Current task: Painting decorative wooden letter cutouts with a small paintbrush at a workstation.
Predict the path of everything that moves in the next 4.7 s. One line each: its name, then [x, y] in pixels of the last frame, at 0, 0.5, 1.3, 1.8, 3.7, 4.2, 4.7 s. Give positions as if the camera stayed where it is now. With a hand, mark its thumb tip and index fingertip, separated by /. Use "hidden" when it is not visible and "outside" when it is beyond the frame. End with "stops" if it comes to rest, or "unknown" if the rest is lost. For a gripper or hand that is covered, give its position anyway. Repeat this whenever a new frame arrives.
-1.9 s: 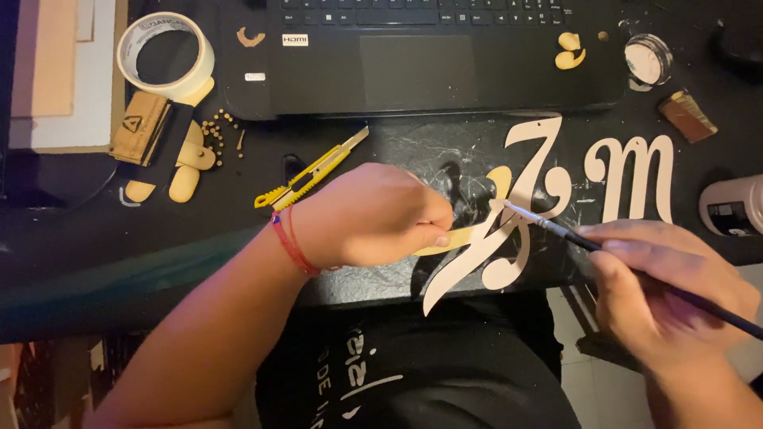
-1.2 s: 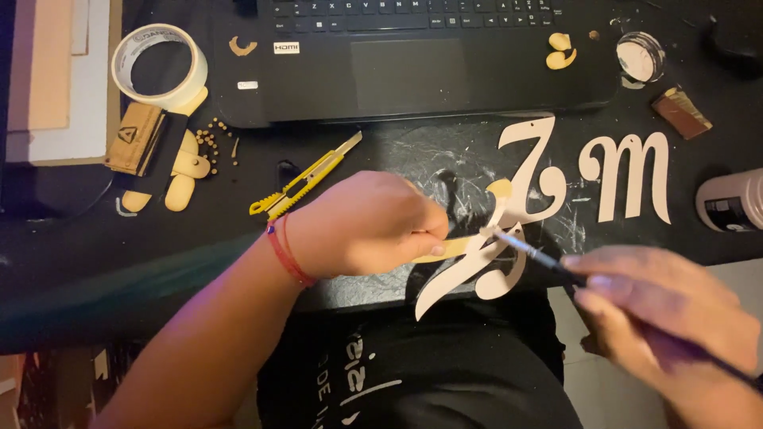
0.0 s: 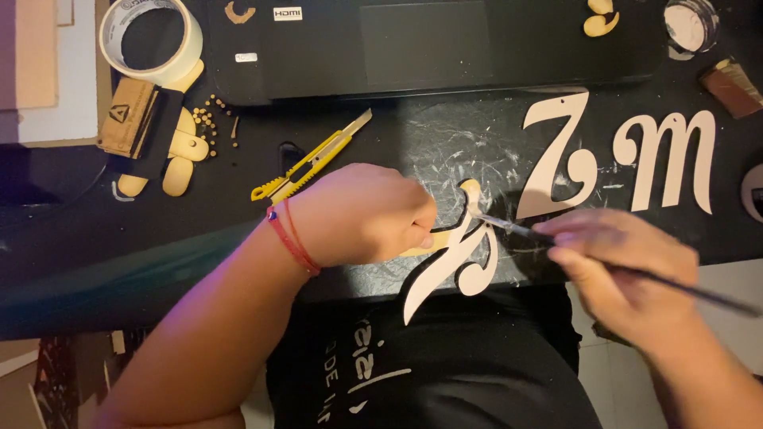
wooden script letter K cutout: [459, 250] [460, 253] [462, 253] [462, 252] [488, 227] [510, 166] [516, 146]
small dark-handled paintbrush: [614, 265] [603, 148] [602, 143] [608, 143] [760, 189] outside outside
left hand: [427, 242]/[379, 234] [432, 243]/[384, 238] [430, 240]/[389, 240] [430, 238]/[390, 243] [441, 216]/[415, 227] [456, 179]/[452, 179] [453, 172]/[441, 189]
right hand: [551, 256]/[560, 255] [557, 153]/[562, 152] [581, 143]/[595, 137] [573, 145]/[582, 145] [694, 140]/[715, 110] unknown

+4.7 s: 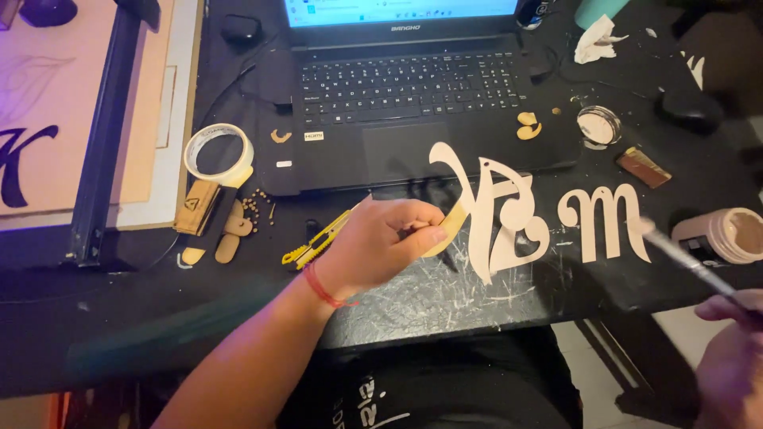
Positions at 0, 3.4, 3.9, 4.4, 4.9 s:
wooden script letter K cutout: [483, 214] [460, 269] [451, 254] stops
small dark-handled paintbrush: [721, 287] hidden outside outside outside
left hand: [437, 233]/[429, 245] [461, 258]/[487, 253] [402, 189]/[411, 196] [378, 218]/[388, 188] [374, 212]/[398, 201]

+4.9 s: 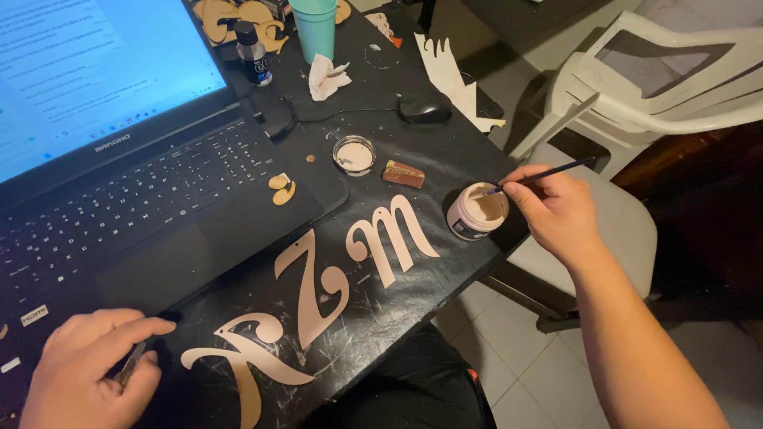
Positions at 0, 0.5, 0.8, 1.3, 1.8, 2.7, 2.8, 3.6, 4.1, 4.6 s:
small dark-handled paintbrush: [534, 178] [596, 208] [519, 273] [301, 367] [298, 366] [293, 366] [277, 355] [299, 363] [303, 375] [301, 386]
left hand: [141, 360]/[168, 331] [183, 367]/[186, 327] [196, 362]/[189, 342] [157, 371]/[175, 373] outside outside outside outside stops
right hand: [508, 185]/[507, 184] [594, 203]/[593, 209] [519, 280]/[534, 294] [273, 372]/[284, 367] [270, 384]/[278, 375] [273, 381]/[279, 373] [263, 362]/[266, 352] [271, 376]/[278, 366] [279, 385]/[282, 372] [275, 396]/[278, 385]

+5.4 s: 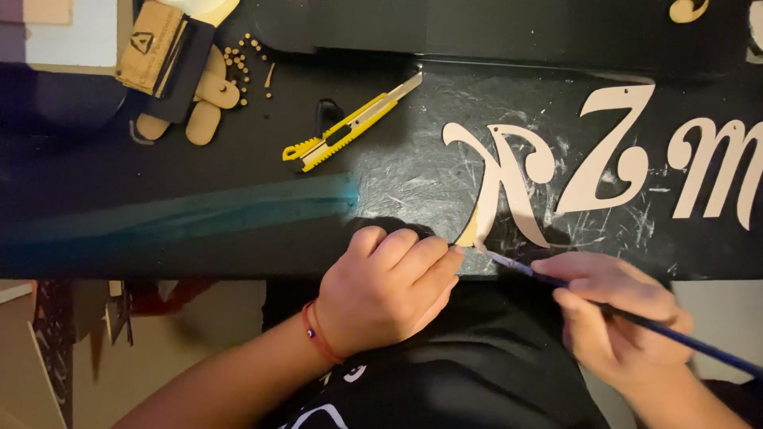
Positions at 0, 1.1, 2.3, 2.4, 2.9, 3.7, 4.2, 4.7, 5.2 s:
small dark-handled paintbrush: [624, 315] [631, 247] [612, 308] [618, 303] [605, 319] [570, 348] [611, 342] [698, 340] [718, 364]
left hand: [455, 273]/[454, 253] [446, 275]/[442, 275] [437, 290]/[432, 289] [438, 292]/[435, 288] [432, 300]/[431, 293] [429, 300]/[428, 299] [426, 306]/[427, 303] [428, 280]/[412, 268] [450, 61]/outside
right hand: [560, 296]/[584, 290] [569, 225]/[581, 228] [566, 291]/[590, 292] [575, 280]/[608, 285] [554, 296]/[563, 297] [520, 322]/[540, 320] [577, 324]/[586, 321] [708, 343]/[731, 350] [728, 375]/[750, 366]

